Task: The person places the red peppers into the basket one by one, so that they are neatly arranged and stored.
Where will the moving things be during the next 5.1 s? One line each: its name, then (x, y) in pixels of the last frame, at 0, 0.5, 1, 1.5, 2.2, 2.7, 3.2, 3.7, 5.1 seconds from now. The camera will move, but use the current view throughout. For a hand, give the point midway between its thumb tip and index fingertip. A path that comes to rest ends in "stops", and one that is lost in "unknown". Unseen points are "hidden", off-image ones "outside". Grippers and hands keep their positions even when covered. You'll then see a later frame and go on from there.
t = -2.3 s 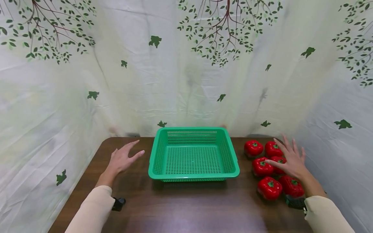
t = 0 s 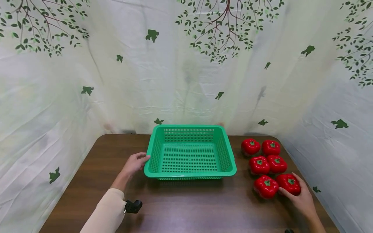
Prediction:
red bell pepper: (288, 184) (289, 185) (289, 185) (292, 183) (294, 171) (286, 159) (272, 154) (258, 148) (224, 138)
right hand: (282, 179) (284, 181) (285, 181) (289, 180) (291, 170) (285, 159) (270, 153) (256, 148) (222, 137)

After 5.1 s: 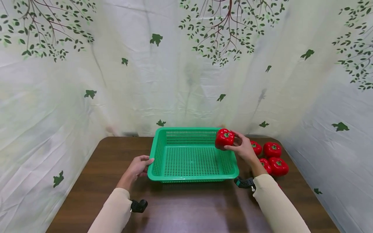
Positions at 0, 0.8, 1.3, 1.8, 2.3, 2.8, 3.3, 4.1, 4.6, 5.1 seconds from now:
red bell pepper: (225, 139) (206, 135) (197, 136) (189, 140) (183, 142) (177, 142) (171, 143) stops
right hand: (223, 138) (204, 134) (195, 135) (186, 139) (180, 141) (173, 141) (169, 142) (166, 143) (168, 141) (179, 137)

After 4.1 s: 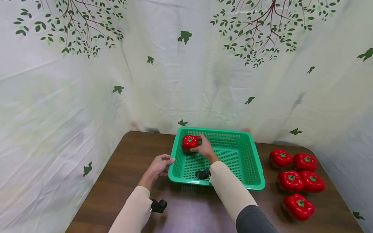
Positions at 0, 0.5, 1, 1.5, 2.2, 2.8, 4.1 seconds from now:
right hand: (188, 143) (190, 141) (202, 139) (214, 142) (236, 148) (258, 154) (298, 185)

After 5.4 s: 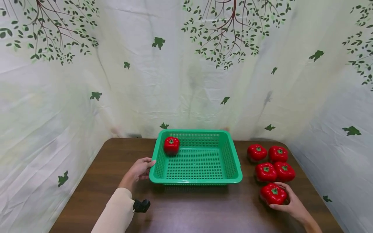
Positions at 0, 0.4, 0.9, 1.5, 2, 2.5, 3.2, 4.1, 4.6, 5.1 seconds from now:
red bell pepper: (273, 195) (273, 194) (271, 190) (272, 183) (268, 176) (262, 167) (255, 158) (238, 150) (230, 148) (221, 147)
right hand: (267, 191) (268, 191) (267, 188) (268, 181) (266, 174) (261, 166) (253, 158) (236, 148) (229, 145) (219, 145)

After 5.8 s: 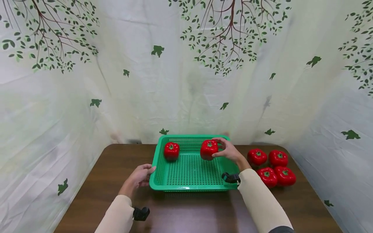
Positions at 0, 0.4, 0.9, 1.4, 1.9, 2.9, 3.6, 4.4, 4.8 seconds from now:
red bell pepper: (209, 150) (203, 150) (195, 150) (190, 150) (188, 151) stops
right hand: (207, 147) (200, 147) (192, 148) (188, 148) (185, 150) (184, 150) (188, 149) (202, 153) (209, 155)

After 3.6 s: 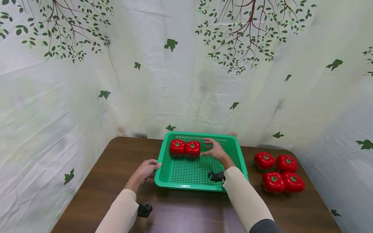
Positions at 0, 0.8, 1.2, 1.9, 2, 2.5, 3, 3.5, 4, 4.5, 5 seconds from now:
right hand: (196, 146) (210, 152) (218, 154) (231, 157) (233, 157) (248, 159) (268, 161) (285, 165) (293, 171) (290, 177) (291, 179)

